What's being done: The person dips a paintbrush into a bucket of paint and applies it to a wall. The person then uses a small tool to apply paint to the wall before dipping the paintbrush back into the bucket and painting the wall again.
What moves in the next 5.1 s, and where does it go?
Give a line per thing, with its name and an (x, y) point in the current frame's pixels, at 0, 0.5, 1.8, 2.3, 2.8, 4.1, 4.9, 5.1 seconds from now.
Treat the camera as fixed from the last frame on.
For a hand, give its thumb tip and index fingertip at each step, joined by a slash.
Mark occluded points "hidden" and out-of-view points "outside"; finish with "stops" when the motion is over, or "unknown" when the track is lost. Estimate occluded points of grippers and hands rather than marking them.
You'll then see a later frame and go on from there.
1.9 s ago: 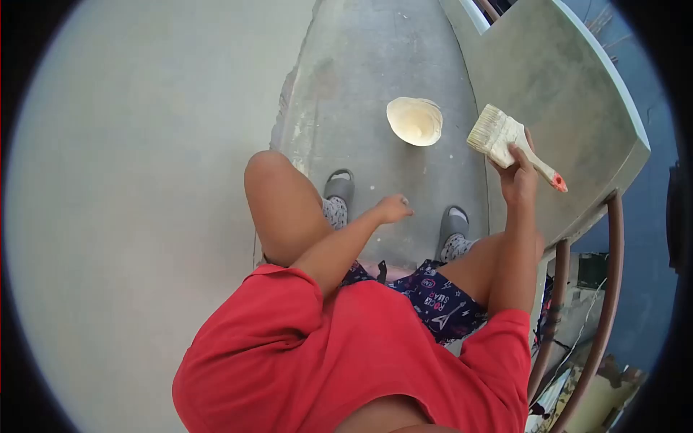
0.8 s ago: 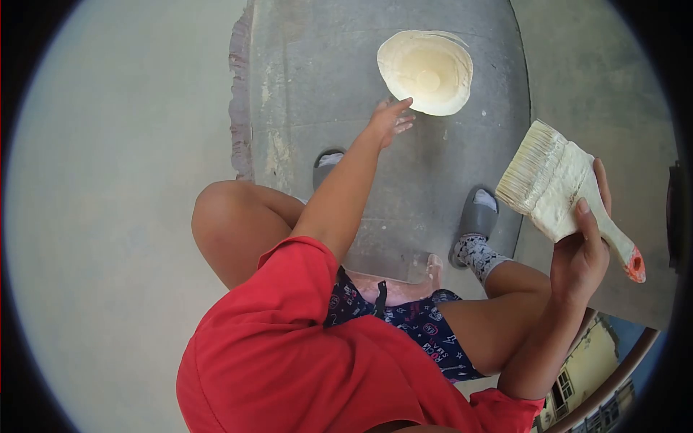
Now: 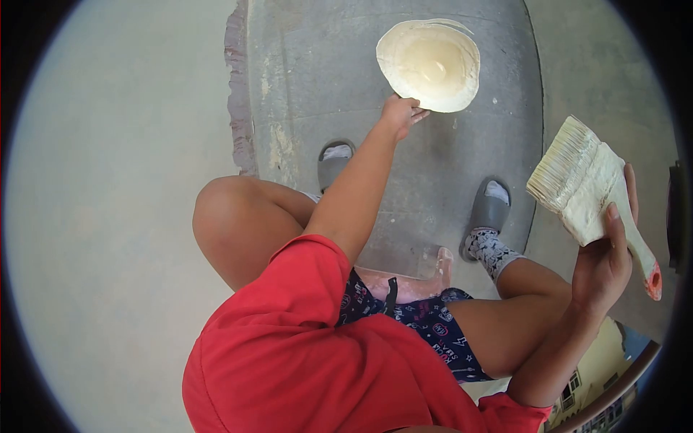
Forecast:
cream paint bucket: (428, 65) (420, 133) (478, 195) (489, 175) (492, 197) (562, 211) (572, 202) (570, 226)
wide paintbrush with red-tipped handle: (591, 195) (599, 198) (625, 204) hidden hidden (646, 168) (636, 166) (653, 200)
left hand: (418, 101)/(416, 92) (405, 168)/(403, 149) (431, 220)/(436, 160) (430, 225)/(432, 156) (443, 247)/(452, 164) (519, 256)/(520, 186) (517, 251)/(523, 190) (515, 258)/(522, 198)
right hand: (618, 204)/(620, 171) (621, 206)/(627, 166) (643, 242)/(640, 180) unknown

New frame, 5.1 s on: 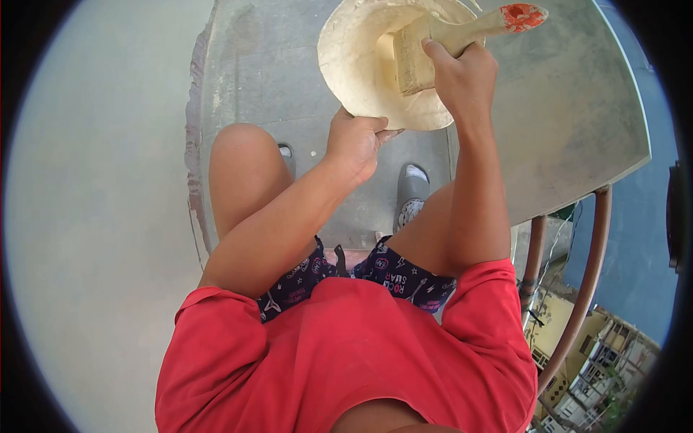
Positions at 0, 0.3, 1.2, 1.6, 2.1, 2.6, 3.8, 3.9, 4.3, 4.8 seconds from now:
cream paint bucket: (390, 60) (389, 76) (429, 102) (450, 121) (459, 120) (465, 126) (443, 82) (442, 79) (438, 78) (437, 71)
wide paintbrush with red-tipped handle: (442, 43) (442, 74) (489, 126) (500, 145) (498, 149) (538, 147) (597, 117) (618, 125) (623, 113) (623, 121)
left hand: (387, 115)/(384, 90) (380, 128)/(379, 105) (406, 135)/(410, 125) (427, 148)/(430, 138) (434, 150)/(438, 138) (438, 151)/(440, 141) (424, 120)/(424, 105) (424, 117)/(424, 102) (421, 115)/(419, 100) (418, 111)/(419, 94)
right hand: (435, 44)/(441, 43) (437, 72)/(446, 71) (493, 129)/(497, 126) (481, 140)/(490, 138) (495, 151)/(498, 150) (532, 146)/(534, 144) (585, 115)/(592, 134) (603, 115)/(607, 136) (608, 112)/(617, 133) (613, 120)/(619, 140)

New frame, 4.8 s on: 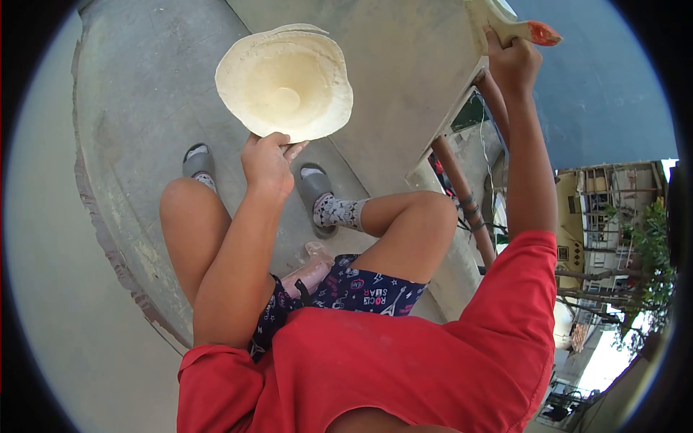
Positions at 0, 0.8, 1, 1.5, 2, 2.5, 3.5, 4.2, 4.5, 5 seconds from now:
cream paint bucket: (284, 84) (283, 80) (282, 81) (277, 81) (267, 76) (259, 71) (235, 88) (235, 77) (254, 77) (243, 71)
wide paintbrush with red-tipped handle: (498, 24) (479, 21) (492, 11) outside (414, 86) (368, 106) (382, 85) (378, 113) (486, 36) (434, 11)
left hand: (285, 136)/(278, 118) (283, 133)/(276, 116) (284, 133)/(275, 115) (278, 135)/(270, 117) (270, 126)/(262, 110) (265, 121)/(256, 104) (242, 126)/(236, 111) (246, 120)/(238, 103) (257, 120)/(251, 105) (251, 122)/(242, 105)
right hand: (487, 29)/(502, 43) (475, 26)/(492, 37) (483, 14)/(501, 26) outside/(508, 13) (418, 97)/(424, 97) (372, 114)/(377, 114) (381, 93)/(390, 90) (382, 126)/(389, 119) (465, 46)/(479, 44) (428, 23)/(446, 27)

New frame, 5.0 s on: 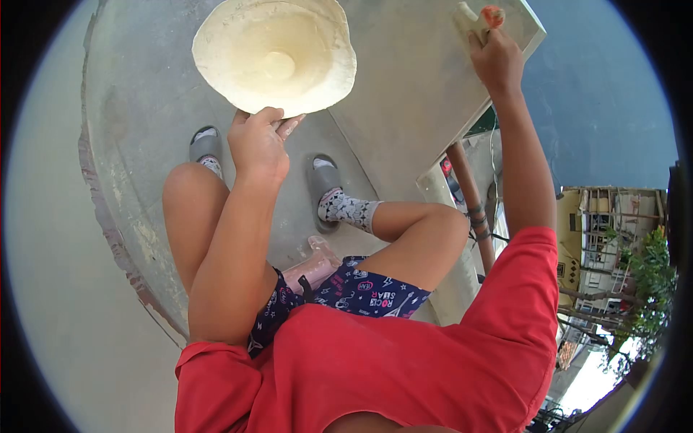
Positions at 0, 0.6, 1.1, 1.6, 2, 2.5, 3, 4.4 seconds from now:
cream paint bucket: (275, 56) (276, 51) (268, 50) (265, 48) (272, 49) (269, 48) (266, 60) (265, 67)
wide paintbrush with red-tipped handle: (476, 22) (542, 26) outside outside (459, 41) (431, 42) (424, 96) (418, 117)
left hand: (279, 111)/(269, 92) (279, 112)/(269, 92) (271, 113)/(261, 91) (269, 110)/(261, 91) (273, 111)/(265, 91) (274, 108)/(264, 87) (270, 111)/(262, 91) (266, 106)/(258, 87)
right hand: (469, 33)/(486, 39) (524, 32)/(543, 46) (536, 8)/(550, 17) outside/(563, 8) (462, 55)/(470, 52) (440, 49)/(451, 46) (424, 110)/(438, 108) (420, 127)/(427, 127)

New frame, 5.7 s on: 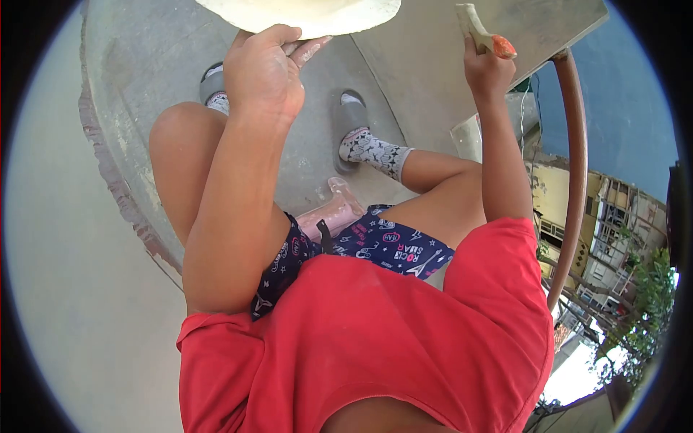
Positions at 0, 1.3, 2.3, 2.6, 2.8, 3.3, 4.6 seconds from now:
cream paint bucket: (300, 11) outside outside outside outside outside (318, 15)
wide paintbrush with red-tipped handle: (478, 30) (516, 43) outside outside outside outside (510, 53)
left hand: (294, 24)/(287, 9) (306, 37)/(298, 16) (310, 29)/outside (310, 30)/outside (310, 30)/outside (300, 28)/outside (314, 58)/(305, 39)
right hand: (467, 38)/(476, 41) (515, 54)/(525, 58) outside outside outside outside (510, 59)/(512, 50)

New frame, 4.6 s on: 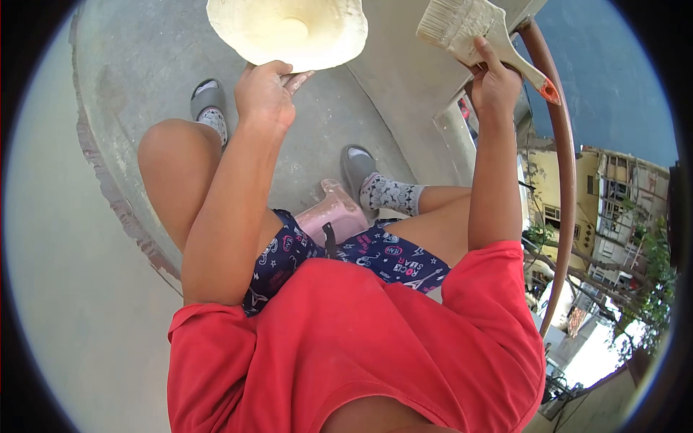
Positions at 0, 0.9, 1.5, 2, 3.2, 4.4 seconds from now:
cream paint bucket: (288, 24) (272, 18) (275, 15) (277, 13) (259, 28) (273, 19)
wide paintbrush with red-tipped handle: (480, 35) (474, 55) (445, 69) (458, 64) (438, 81) (540, 12)
left hand: (288, 66)/(279, 49) (276, 44)/(268, 31) unknown
right hand: (480, 39)/(482, 31) (458, 60)/(463, 57) (439, 75)/(445, 68) (453, 68)/(459, 63) (441, 89)/(445, 87) (515, 3)/(521, 5)

